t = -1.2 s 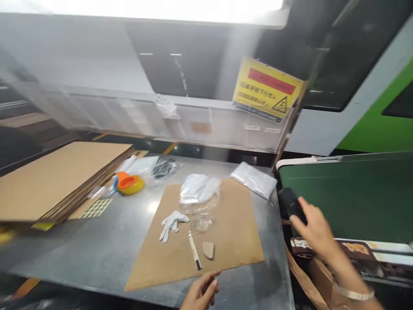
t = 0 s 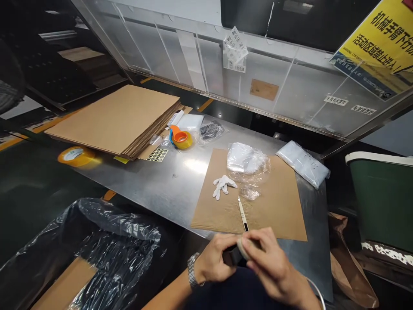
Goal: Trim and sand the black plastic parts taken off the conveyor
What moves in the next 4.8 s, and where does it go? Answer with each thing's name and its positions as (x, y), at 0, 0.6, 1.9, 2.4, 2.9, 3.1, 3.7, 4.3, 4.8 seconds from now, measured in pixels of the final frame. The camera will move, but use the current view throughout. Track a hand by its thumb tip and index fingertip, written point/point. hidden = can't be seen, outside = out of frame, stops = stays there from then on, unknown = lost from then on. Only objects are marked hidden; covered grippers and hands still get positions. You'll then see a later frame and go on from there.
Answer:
black plastic part: (235, 254) (231, 244) (241, 241) (242, 247) (234, 249) (235, 246) (236, 254) (226, 258) (226, 259)
beige sanding block: (243, 248) (244, 254) hidden (243, 268) (266, 219) stops
left hand: (240, 261)/(251, 254) (226, 214)/(244, 210) (231, 220)/(254, 226) (236, 222)/(249, 228) (228, 227)/(236, 215) (234, 235)/(233, 220) (233, 237)/(242, 229) (227, 235)/(239, 244) (226, 237)/(239, 248)
right hand: (252, 266)/(237, 244) (248, 270)/(244, 243) (242, 283)/(227, 263) (256, 290)/(242, 279) (263, 219)/(262, 212) (257, 223)/(254, 212) (245, 240)/(245, 223) (245, 233)/(239, 227) (244, 235)/(243, 235)

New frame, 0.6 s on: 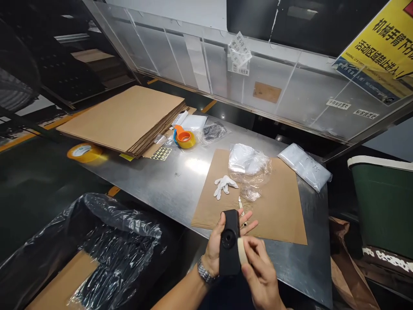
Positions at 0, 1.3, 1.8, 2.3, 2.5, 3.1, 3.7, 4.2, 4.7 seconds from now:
black plastic part: (230, 243) (240, 241) (241, 247) (232, 248) (234, 245) (235, 253) (225, 255) stops
beige sanding block: (243, 252) hidden (241, 267) (266, 220) stops
left hand: (226, 213)/(244, 210) (231, 219)/(253, 226) (235, 222)/(248, 228) (228, 226)/(235, 215) (233, 234)/(233, 219) (232, 235)/(241, 228) (226, 234)/(238, 243) (225, 235)/(238, 247) (224, 234)/(237, 242)
right hand: (246, 268)/(242, 242) (239, 281)/(225, 261) (253, 289)/(240, 277) (262, 220)/(262, 213) (256, 224)/(254, 213) (244, 239)/(244, 223) (243, 232)/(238, 226) (243, 234)/(242, 234) (240, 232)/(238, 232)

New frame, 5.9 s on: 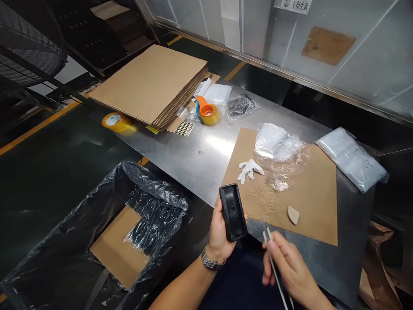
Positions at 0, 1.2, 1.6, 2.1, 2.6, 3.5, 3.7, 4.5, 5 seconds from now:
black plastic part: (233, 212) (232, 218) (232, 217) (226, 219) (217, 229) (220, 225) (223, 222) (234, 223) (238, 227)
cream utility knife: (276, 271) (253, 280) (251, 281) (258, 270) (242, 272) (246, 268) (255, 264) (260, 269) (263, 271)
left hand: (223, 200)/(242, 204) (220, 207)/(239, 213) (220, 208)/(240, 214) (212, 212)/(232, 210) (198, 227)/(221, 215) (202, 224)/(224, 213) (207, 215)/(228, 212) (224, 208)/(242, 215) (229, 209)/(247, 218)
right hand: (269, 237)/(262, 247) (246, 268)/(242, 287) (244, 267)/(242, 287) (253, 274)/(246, 279) (258, 287)/(246, 265) (261, 285)/(251, 263) (265, 277)/(259, 260) (279, 282)/(263, 254) (289, 286)/(267, 257)

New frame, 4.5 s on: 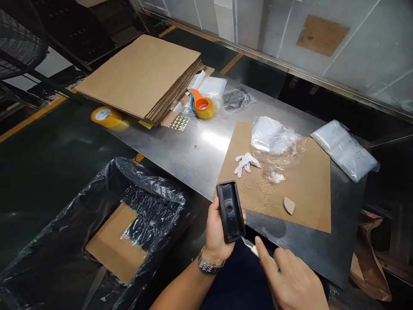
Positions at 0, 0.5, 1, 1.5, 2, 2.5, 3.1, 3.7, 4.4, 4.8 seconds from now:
black plastic part: (230, 211) (235, 214) (235, 214) (236, 213) (239, 211) (240, 211) (243, 211) (238, 205) (248, 229) (253, 236)
cream utility knife: (256, 251) (260, 253) (259, 253) (260, 253) (267, 249) (266, 248) (265, 245) (281, 240) (273, 200) (273, 200)
left hand: (221, 197)/(238, 202) (225, 198)/(243, 205) (226, 197)/(244, 205) (228, 198)/(244, 207) (231, 195)/(247, 207) (233, 195)/(250, 206) (236, 195)/(245, 209) (231, 192)/(245, 199) (247, 207)/(256, 211) (253, 213)/(259, 219)
right hand: (275, 263)/(259, 239) (284, 266)/(263, 241) (285, 265)/(264, 242) (286, 266)/(264, 242) (281, 260)/(268, 240) (277, 255)/(269, 244) (268, 250)/(272, 264) (271, 219)/(264, 226) (246, 239)/(242, 213) (249, 230)/(242, 229)

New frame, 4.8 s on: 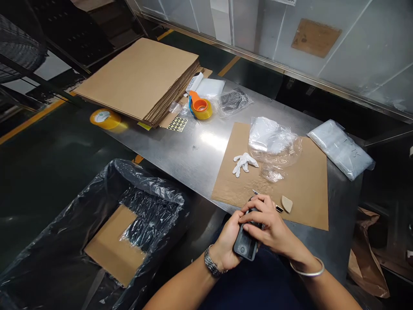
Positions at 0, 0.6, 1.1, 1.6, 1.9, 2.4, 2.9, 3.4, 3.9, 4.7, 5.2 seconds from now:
black plastic part: (249, 232) (258, 242) (261, 240) (262, 243) (262, 241) (258, 234) (251, 227) (244, 208) (243, 180) (242, 174) (245, 177)
small clear plastic bag: hidden hidden hidden hidden hidden hidden hidden hidden hidden (287, 142) (266, 161)
left hand: (250, 211)/(255, 216) (253, 217)/(267, 237) (253, 216)/(269, 236) (253, 219)/(269, 243) (251, 215)/(268, 239) (249, 214)/(261, 224) (243, 209)/(255, 216) (239, 197)/(252, 208) (244, 179)/(245, 180) (238, 181)/(238, 176) (260, 159)/(263, 160)
right hand: (246, 226)/(239, 225) (260, 214)/(254, 207) (272, 196)/(264, 197) (266, 216)/(260, 207) (274, 200)/(265, 205) (268, 208)/(262, 214) (256, 221)/(257, 204) (258, 195)/(255, 206) (272, 157)/(270, 157) (276, 144)/(274, 145) (256, 171)/(251, 170)

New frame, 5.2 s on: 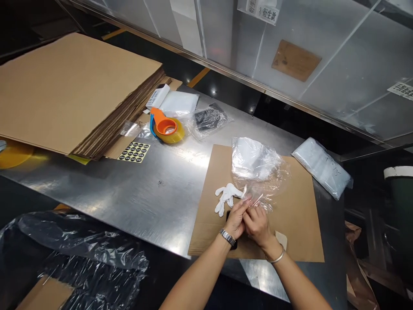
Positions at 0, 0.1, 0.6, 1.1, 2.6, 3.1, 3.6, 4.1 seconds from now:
black plastic part: (231, 229) (231, 229) (231, 229) (231, 229) (231, 254) (228, 257) (228, 269) outside
small clear plastic bag: (256, 200) (256, 204) (243, 245) (235, 250) (206, 231) (203, 239) (213, 265) outside
left hand: (249, 200)/(252, 197) (247, 203)/(250, 202) (239, 242)/(244, 238) (233, 254)/(230, 264) (211, 243)/(214, 239) (212, 251)/(216, 241) (220, 282)/(224, 271) outside
right hand: (245, 216)/(239, 213) (244, 227)/(238, 219) (251, 228)/(253, 233) (231, 260)/(240, 261) (240, 263)/(238, 264) (239, 262)/(235, 264) (239, 267)/(235, 264) (217, 298)/(218, 307)

